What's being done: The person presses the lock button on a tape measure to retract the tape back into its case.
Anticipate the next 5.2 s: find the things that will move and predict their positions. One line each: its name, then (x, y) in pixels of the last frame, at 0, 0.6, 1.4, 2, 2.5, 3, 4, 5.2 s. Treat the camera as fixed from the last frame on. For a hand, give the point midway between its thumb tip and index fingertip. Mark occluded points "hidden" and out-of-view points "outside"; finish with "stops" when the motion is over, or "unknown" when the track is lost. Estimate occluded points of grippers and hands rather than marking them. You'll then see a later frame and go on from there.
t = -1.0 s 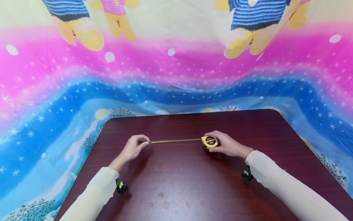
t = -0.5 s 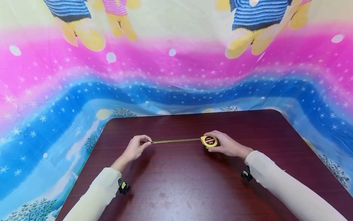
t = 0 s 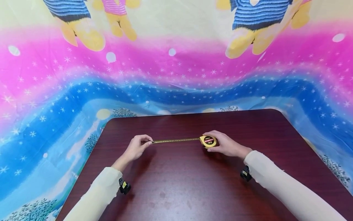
yellow tape measure: (208, 141) (207, 141) (205, 142) (204, 141) (203, 141) (201, 142) (198, 143) (195, 144)
left hand: (153, 143) (154, 142) (155, 143) (156, 142) (158, 143) (159, 143) (161, 143) (164, 144)
right hand: (207, 143) (205, 142) (204, 143) (203, 142) (201, 143) (200, 144) (197, 145) (194, 145)

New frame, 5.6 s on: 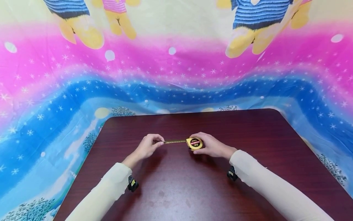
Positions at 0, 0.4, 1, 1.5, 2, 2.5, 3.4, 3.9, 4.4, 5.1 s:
yellow tape measure: (194, 143) (193, 143) (192, 144) (191, 144) (190, 144) (188, 145) (186, 147) stops
left hand: (165, 143) (167, 144) (170, 144) (171, 144) (173, 145) (174, 145) (178, 146) stops
right hand: (193, 145) (192, 145) (191, 146) (190, 145) (189, 146) (187, 147) (184, 149) stops

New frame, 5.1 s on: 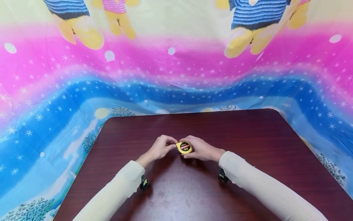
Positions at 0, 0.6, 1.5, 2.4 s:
yellow tape measure: (185, 148) (187, 147) (196, 142) (204, 140)
left hand: (179, 145) (178, 144) (173, 145) (165, 148)
right hand: (183, 149) (185, 148) (195, 143) (203, 140)

